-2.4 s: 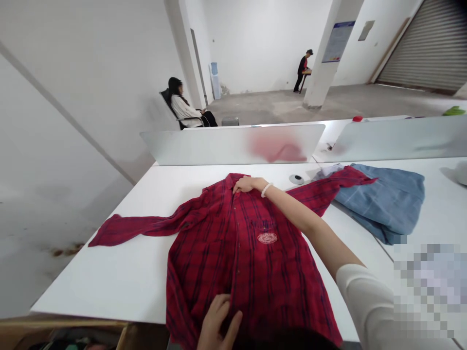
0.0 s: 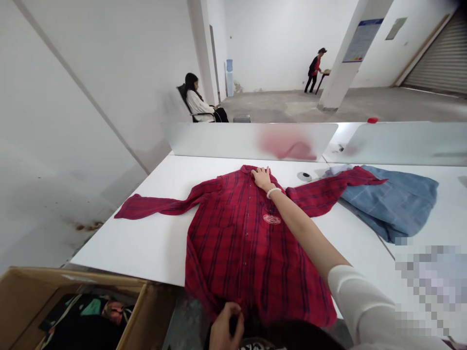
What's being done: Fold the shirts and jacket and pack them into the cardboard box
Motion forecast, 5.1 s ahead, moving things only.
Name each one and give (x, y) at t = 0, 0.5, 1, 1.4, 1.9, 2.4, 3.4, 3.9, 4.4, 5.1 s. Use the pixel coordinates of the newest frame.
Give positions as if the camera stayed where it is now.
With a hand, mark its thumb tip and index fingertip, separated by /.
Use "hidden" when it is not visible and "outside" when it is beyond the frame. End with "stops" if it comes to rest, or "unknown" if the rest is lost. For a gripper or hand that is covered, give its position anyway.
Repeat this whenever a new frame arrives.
red plaid shirt: (252, 245) (255, 242) (252, 235) (253, 235) (254, 236) (250, 233) (244, 237) (246, 237) (246, 235) (243, 232)
left hand: (242, 312)/(239, 313) (240, 310)/(239, 322) (144, 218)/(141, 214) (113, 200)/(114, 204) (135, 207)/(118, 208) (187, 279)/(192, 271) (232, 268)/(234, 249) (278, 197)/(277, 192) (282, 200)/(278, 188) (295, 199)/(291, 190)
right hand: (255, 175)/(252, 174) (250, 177)/(252, 171) (245, 183)/(251, 176) unknown

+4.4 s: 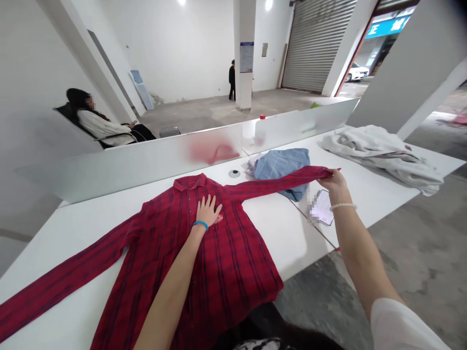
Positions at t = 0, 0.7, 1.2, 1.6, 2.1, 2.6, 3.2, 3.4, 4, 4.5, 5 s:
red plaid shirt: (196, 261) (190, 259) (190, 259) (192, 261) (193, 259) (193, 264) (191, 266) (194, 265) (197, 261) (205, 257) (201, 259)
left hand: (221, 205)/(216, 196) (231, 200)/(227, 192) (195, 201)/(214, 196) (179, 220)/(193, 221) (206, 247)/(202, 230) (169, 239)/(170, 224) (158, 250)/(157, 241) (182, 251)/(182, 237) (188, 260)/(184, 244) (169, 264)/(168, 253) (140, 221)/(140, 220)
right hand: (328, 167)/(331, 168) (342, 157)/(339, 163) unknown

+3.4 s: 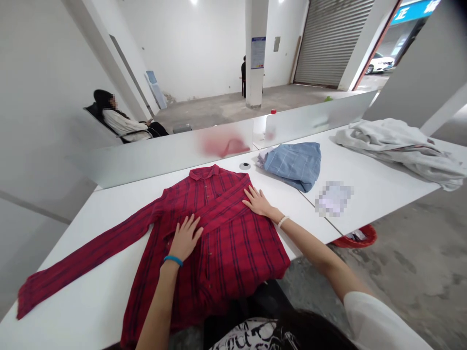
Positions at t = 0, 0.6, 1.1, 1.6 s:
red plaid shirt: (208, 243) (211, 241) (218, 238) (215, 239)
left hand: (198, 230)/(197, 219) (202, 238)/(199, 225) (187, 240)/(185, 232) (162, 203)/(161, 202)
right hand: (244, 198)/(246, 188) (230, 197)/(232, 185) (224, 195)/(223, 185) (233, 190)/(235, 181)

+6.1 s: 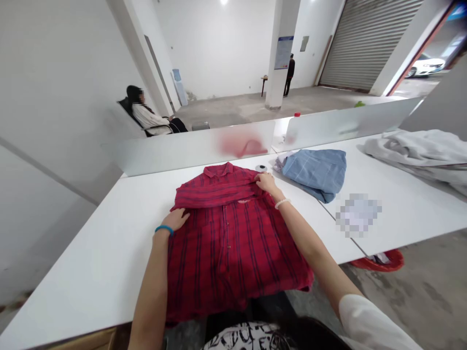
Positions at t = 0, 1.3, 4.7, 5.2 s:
red plaid shirt: (230, 238) (224, 239) (232, 249) (236, 258)
left hand: (187, 208)/(188, 208) (160, 251)/(159, 242) unknown

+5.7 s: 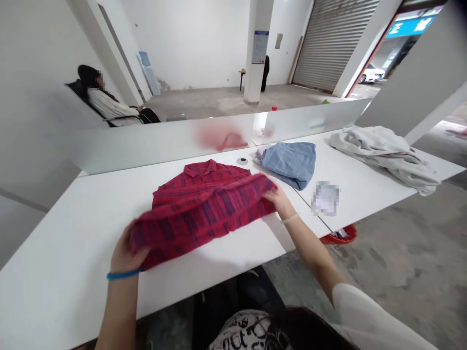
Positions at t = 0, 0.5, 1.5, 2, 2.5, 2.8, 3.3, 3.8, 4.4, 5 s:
right hand: (261, 175)/(252, 178) (225, 186)/(225, 178) (253, 217)/(250, 204) (246, 237)/(240, 222) (210, 207)/(205, 196) (232, 190)/(231, 182) (207, 191)/(203, 183) (230, 182)/(228, 174) (282, 233)/(280, 228) (270, 213)/(263, 213)

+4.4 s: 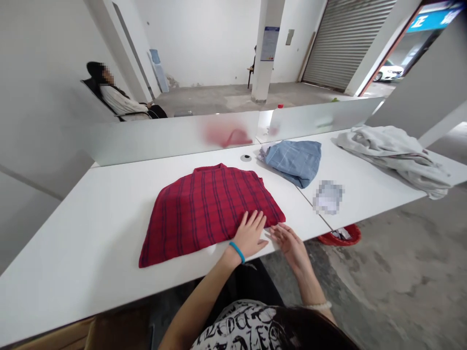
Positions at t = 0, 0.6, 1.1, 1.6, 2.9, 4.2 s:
red plaid shirt: (210, 209) (210, 210) (211, 208) (187, 209) (178, 221) (198, 230)
left hand: (267, 239)/(264, 216) (265, 214)/(267, 206) (221, 191)/(217, 182) (160, 194)/(173, 183) (206, 183)/(202, 176) (177, 207)/(179, 199)
right hand: (281, 229)/(279, 224) (270, 209)/(264, 208) (268, 202)/(264, 196) (186, 181)/(190, 168) (198, 242)/(195, 224) (228, 224)/(228, 220)

